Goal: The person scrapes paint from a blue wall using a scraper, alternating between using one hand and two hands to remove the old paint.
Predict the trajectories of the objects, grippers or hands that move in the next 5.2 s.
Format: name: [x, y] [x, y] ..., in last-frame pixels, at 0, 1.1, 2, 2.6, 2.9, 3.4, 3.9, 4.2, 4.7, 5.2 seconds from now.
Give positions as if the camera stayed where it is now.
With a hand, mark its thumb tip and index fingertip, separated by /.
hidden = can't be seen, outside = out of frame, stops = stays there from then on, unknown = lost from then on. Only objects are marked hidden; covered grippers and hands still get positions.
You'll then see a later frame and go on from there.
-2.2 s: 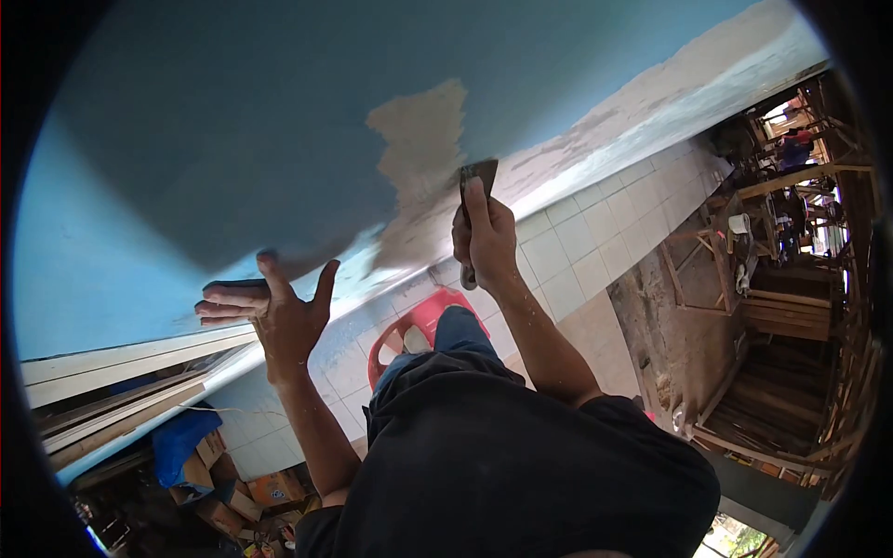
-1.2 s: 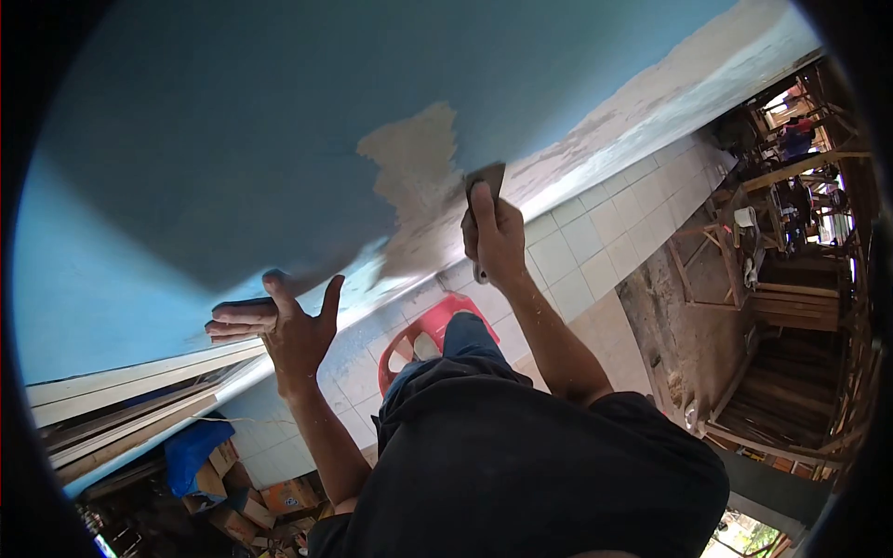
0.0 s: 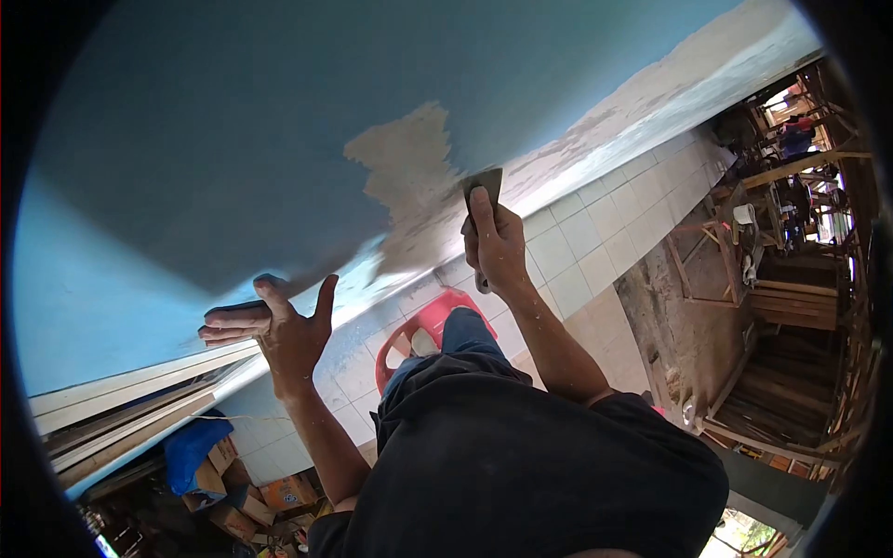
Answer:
metal paint scraper: [480, 204] [484, 202] [490, 200] [492, 196] [495, 196] [506, 189] [507, 180] [504, 184] [498, 188] [491, 197]
right hand: [480, 192]/[471, 232] [482, 188]/[478, 227] [488, 186]/[483, 227] [492, 180]/[487, 220] [493, 182]/[487, 221] [506, 176]/[499, 219] [508, 168]/[503, 213] [506, 170]/[501, 214] [500, 172]/[494, 213] [494, 181]/[490, 223]

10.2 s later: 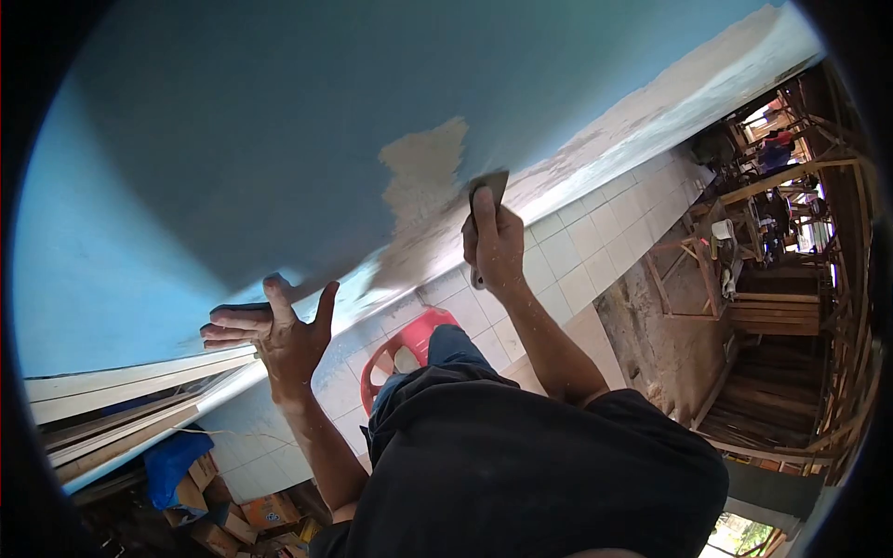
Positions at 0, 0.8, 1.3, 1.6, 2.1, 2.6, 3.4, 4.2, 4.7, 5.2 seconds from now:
metal paint scraper: [483, 204] [481, 201] [471, 213] [470, 214] [479, 206] [491, 189] [485, 200] [492, 196] [504, 179] [490, 205]
right hand: [484, 189]/[479, 233] [481, 194]/[474, 237] [471, 199]/[464, 239] [467, 202]/[463, 243] [480, 189]/[475, 236] [489, 184]/[482, 232] [487, 186]/[478, 234] [492, 177]/[482, 228] [504, 166]/[493, 217] [490, 186]/[484, 232]

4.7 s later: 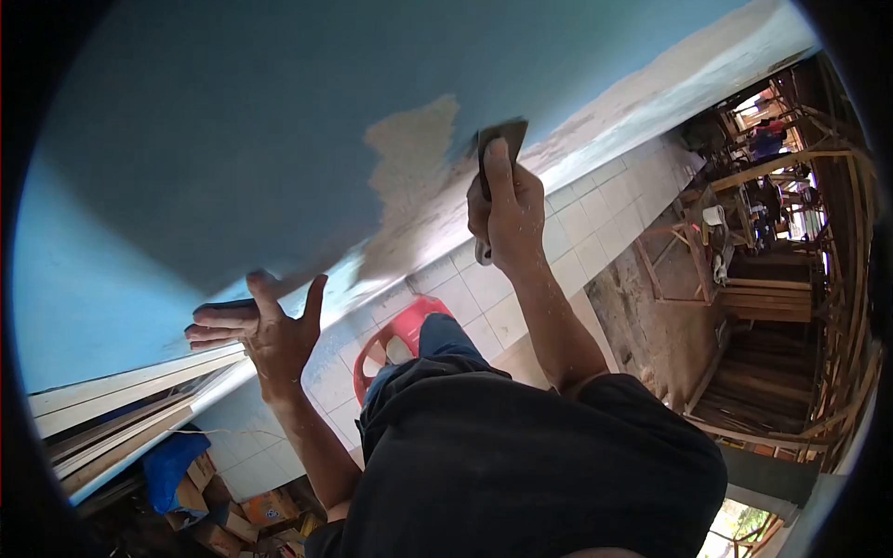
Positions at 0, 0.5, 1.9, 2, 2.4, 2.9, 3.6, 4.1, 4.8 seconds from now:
metal paint scraper: [497, 162] [481, 190] [476, 184] [471, 190] [478, 174] [465, 192] [460, 189] [456, 200] [473, 166]
right hand: [496, 148]/[485, 201] [481, 170]/[476, 217] [476, 169]/[470, 219] [472, 169]/[466, 219] [476, 160]/[468, 213] [463, 173]/[457, 224] [458, 176]/[452, 222] [452, 183]/[448, 228] [475, 149]/[462, 210]

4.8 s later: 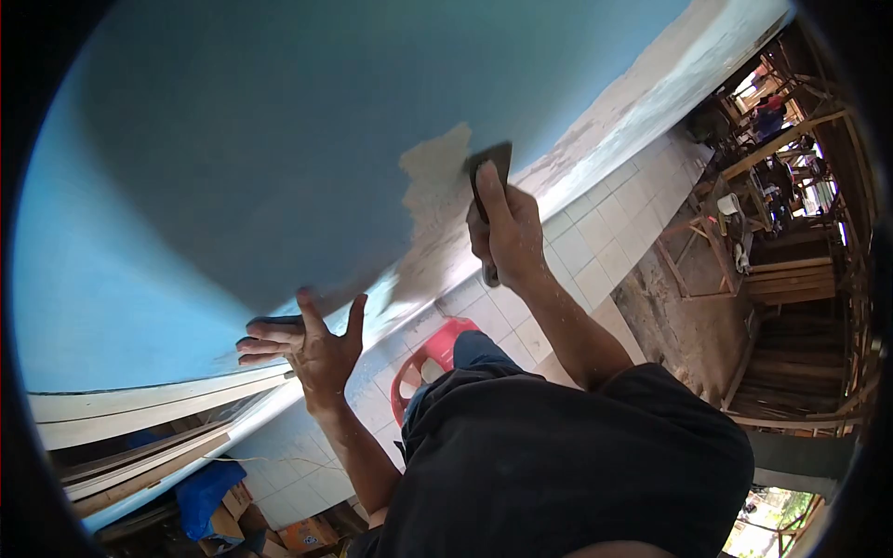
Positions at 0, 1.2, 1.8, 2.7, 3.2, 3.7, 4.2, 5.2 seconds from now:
right hand: [488, 168]/[483, 222] [493, 168]/[488, 222] [489, 168]/[489, 224] [493, 164]/[484, 220] [490, 168]/[488, 224] [492, 162]/[488, 218] [491, 147]/[484, 209] [483, 182]/[481, 236]

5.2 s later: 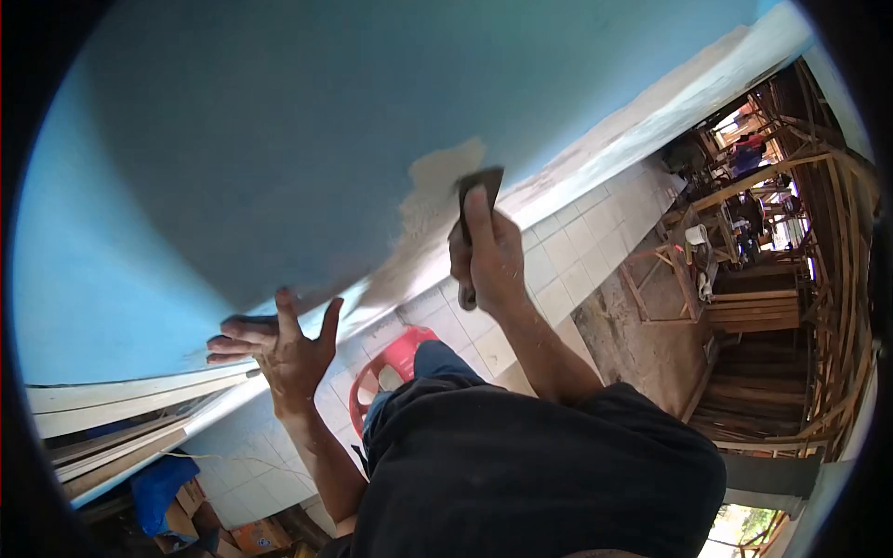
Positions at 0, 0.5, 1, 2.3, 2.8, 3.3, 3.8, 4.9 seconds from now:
metal paint scraper: [476, 206] [482, 205] [489, 204] [500, 200] [509, 191] [522, 171] [489, 205] [495, 201]
right hand: [477, 196]/[468, 249] [481, 191]/[470, 242] [489, 189]/[481, 240] [503, 183]/[492, 236] [508, 178]/[497, 232] [525, 159]/[504, 215] [489, 188]/[479, 239] [494, 182]/[485, 237]

